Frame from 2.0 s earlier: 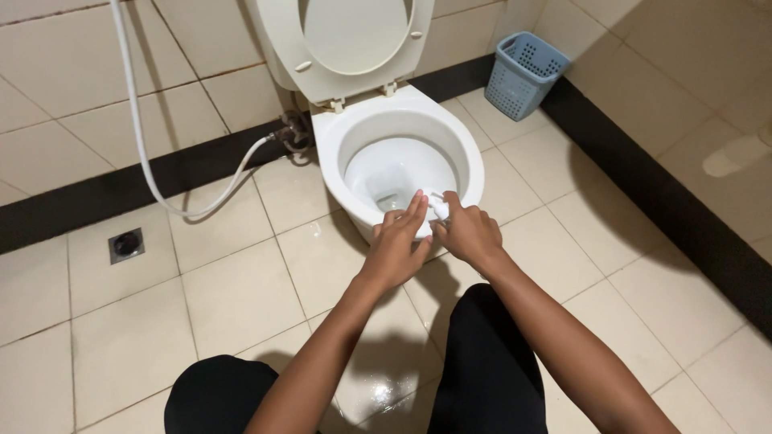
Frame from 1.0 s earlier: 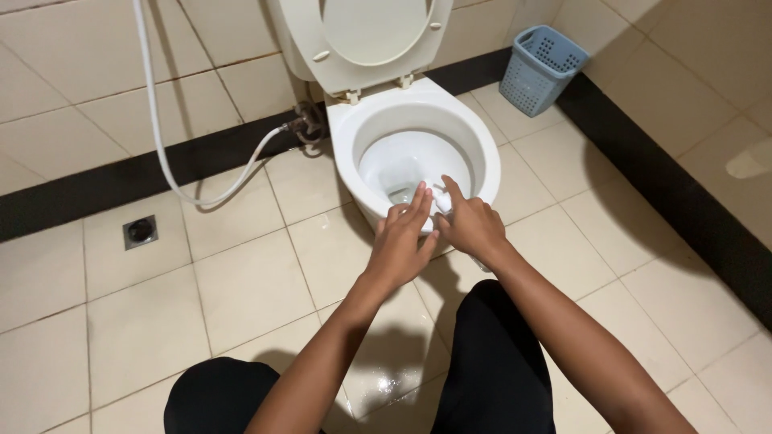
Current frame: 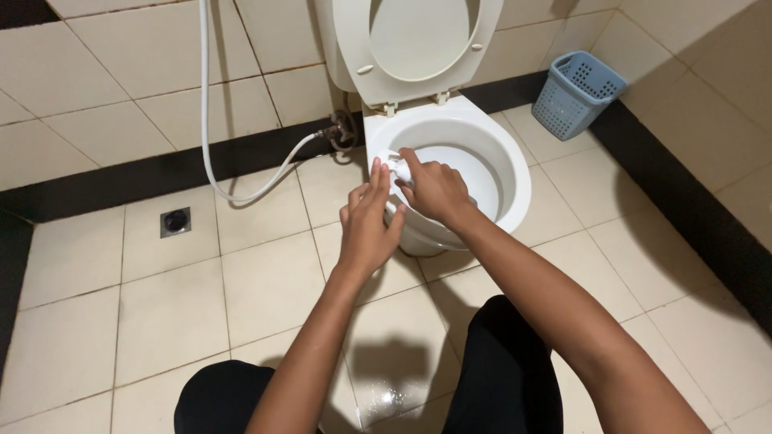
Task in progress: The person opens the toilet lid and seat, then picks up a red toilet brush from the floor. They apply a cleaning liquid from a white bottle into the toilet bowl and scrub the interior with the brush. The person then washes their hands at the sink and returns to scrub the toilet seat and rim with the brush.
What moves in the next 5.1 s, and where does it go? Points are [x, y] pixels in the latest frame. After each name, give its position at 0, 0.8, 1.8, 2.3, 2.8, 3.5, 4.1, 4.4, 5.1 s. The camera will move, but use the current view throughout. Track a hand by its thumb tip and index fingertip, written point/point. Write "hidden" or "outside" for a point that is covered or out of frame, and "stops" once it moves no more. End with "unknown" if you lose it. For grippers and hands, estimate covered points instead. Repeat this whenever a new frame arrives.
clear spray bottle with white trigger: [399, 178] [413, 116] outside outside hidden hidden outside outside outside
left hand: [403, 212]/[386, 166] [414, 151]/[395, 97] outside unknown
right hand: [402, 187]/[406, 156] [411, 129]/[420, 80] outside outside unknown

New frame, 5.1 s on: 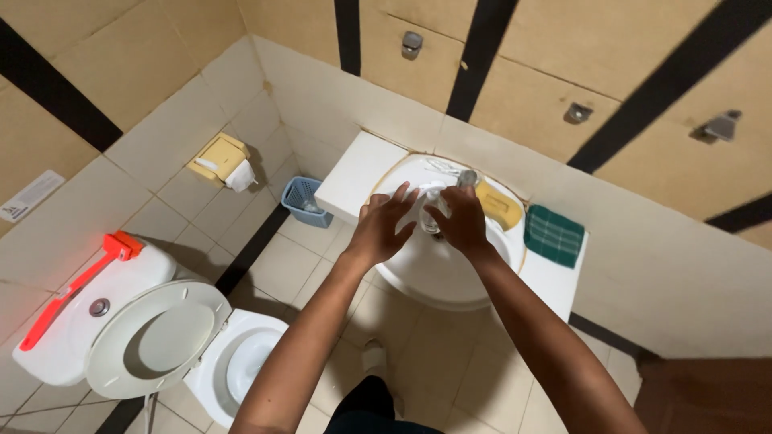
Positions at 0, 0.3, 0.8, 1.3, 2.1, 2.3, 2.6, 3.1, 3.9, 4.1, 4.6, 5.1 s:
clear spray bottle with white trigger: [431, 213] [415, 170] [388, 151] [390, 168] [392, 168] [395, 169] [397, 165] stops
left hand: [412, 227]/[417, 190] [401, 190]/[399, 155] [383, 176]/[374, 140] [387, 194]/[374, 163] [393, 192]/[380, 162] stops
right hand: [426, 208]/[439, 201] [412, 177]/[421, 162] [385, 164]/[391, 154] [386, 177]/[389, 170] [390, 176]/[390, 166] [392, 177]/[393, 168] [393, 177]/[389, 157] [395, 168]/[390, 157] [397, 166]/[390, 154] [396, 167]/[389, 156] [395, 169]/[387, 154] [394, 174]/[385, 154]

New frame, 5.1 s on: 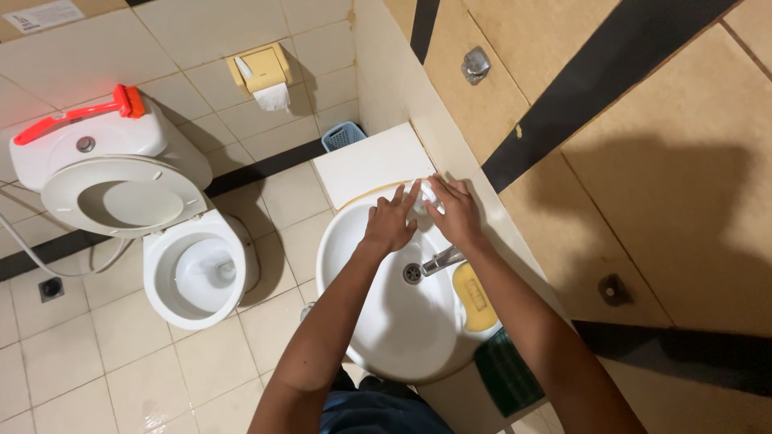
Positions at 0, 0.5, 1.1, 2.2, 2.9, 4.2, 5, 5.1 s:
clear spray bottle with white trigger: [426, 203] [423, 203] [416, 171] [415, 163] stops
left hand: [414, 227]/[418, 181] [412, 224]/[417, 179] [406, 192]/[410, 148] [385, 192]/[379, 149] [244, 253]/[209, 222] [57, 290]/[22, 273] [103, 195]/[72, 178] [110, 185]/[72, 163]
right hand: [427, 203]/[430, 177] [427, 195]/[427, 179] [420, 162]/[420, 149] [412, 170]/[415, 141] [330, 220]/[321, 180] [141, 216]/[119, 180] [133, 152]/[119, 131] [133, 149]/[118, 130]

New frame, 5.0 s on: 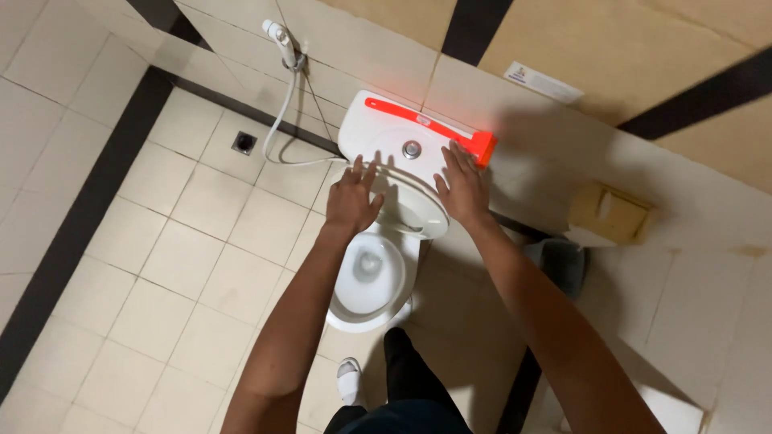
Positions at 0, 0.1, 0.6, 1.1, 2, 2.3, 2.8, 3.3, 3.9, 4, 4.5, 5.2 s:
red toilet brush: [432, 125] [432, 125] [434, 127] [423, 135] [387, 229] [386, 230] [375, 222] [375, 218] [399, 236] [399, 237] [378, 223] [356, 211]
left hand: [382, 197]/[373, 158] [392, 189]/[383, 143] [414, 179]/[407, 134] [406, 164]/[402, 125] [368, 269]/[365, 261] [369, 276]/[365, 258] [361, 268]/[360, 263] [358, 267]/[360, 260] [367, 274]/[370, 264] [370, 277]/[371, 268] [357, 267]/[356, 259] [343, 257]/[343, 248]
right hand: [437, 176]/[444, 148] [435, 166]/[441, 139] [436, 143]/[436, 124] [433, 147]/[426, 133] [377, 243]/[376, 242] [385, 238]/[378, 237] [370, 236]/[362, 241] [369, 237]/[362, 236] [390, 244]/[385, 240] [392, 247]/[387, 242] [371, 236]/[364, 238] [347, 228]/[346, 224]

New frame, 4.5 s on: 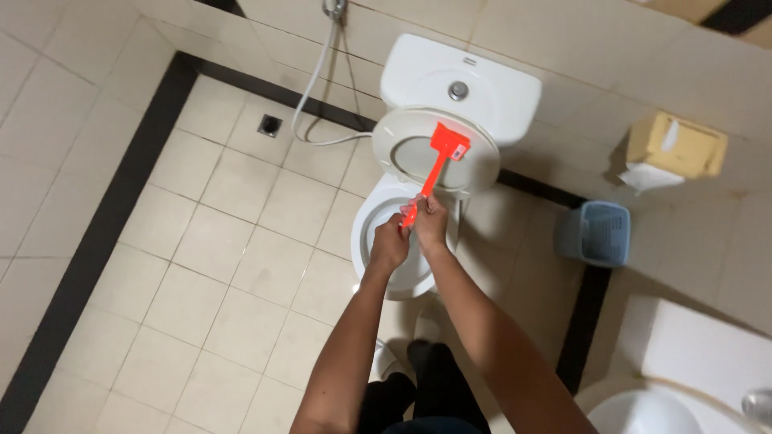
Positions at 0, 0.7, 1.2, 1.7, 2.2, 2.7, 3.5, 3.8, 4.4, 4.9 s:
red toilet brush: [432, 177] [405, 169] [403, 168] [395, 188] [396, 188] [401, 199] [397, 201] [401, 195] stops
left hand: [408, 228]/[405, 220] [390, 221]/[388, 213] [392, 229]/[390, 216] [393, 237]/[394, 227] [397, 228]/[395, 222] [401, 205]/[412, 197] [404, 208]/[402, 193] [405, 203]/[404, 187] [402, 201]/[403, 186] [407, 203]/[410, 191]
right hand: [420, 196]/[412, 199] [392, 190]/[389, 188] [393, 190]/[391, 186] [386, 206]/[390, 192] [400, 218]/[405, 206] [416, 227]/[417, 212] [413, 224]/[414, 217] [416, 224]/[415, 211] [413, 223]/[414, 211] [417, 224]/[421, 212]

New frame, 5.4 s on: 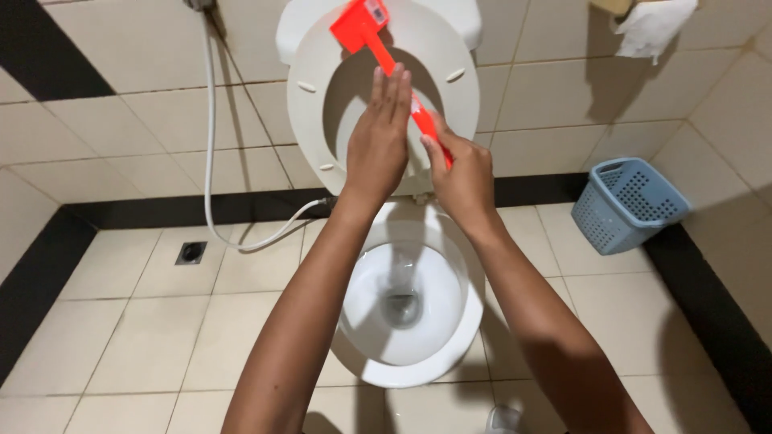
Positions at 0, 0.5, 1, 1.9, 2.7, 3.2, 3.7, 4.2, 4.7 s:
red toilet brush: [398, 82] [455, 78] [376, 87] [441, 95] [370, 91] [461, 103] [462, 105] [362, 97] [389, 99]
left hand: [389, 120]/[401, 70] [447, 115]/[464, 68] [375, 130]/[382, 85] [456, 134]/[453, 92] [393, 133]/[378, 94] [482, 142]/[472, 103] [480, 142]/[470, 107] [389, 137]/[374, 101] [410, 135]/[398, 98]
right hand: [425, 136]/[431, 110] [480, 131]/[487, 110] [406, 143]/[411, 117] [468, 148]/[471, 123] [400, 149]/[400, 123] [489, 161]/[491, 135] [486, 160]/[486, 137] [396, 154]/[399, 128] [419, 152]/[422, 127]

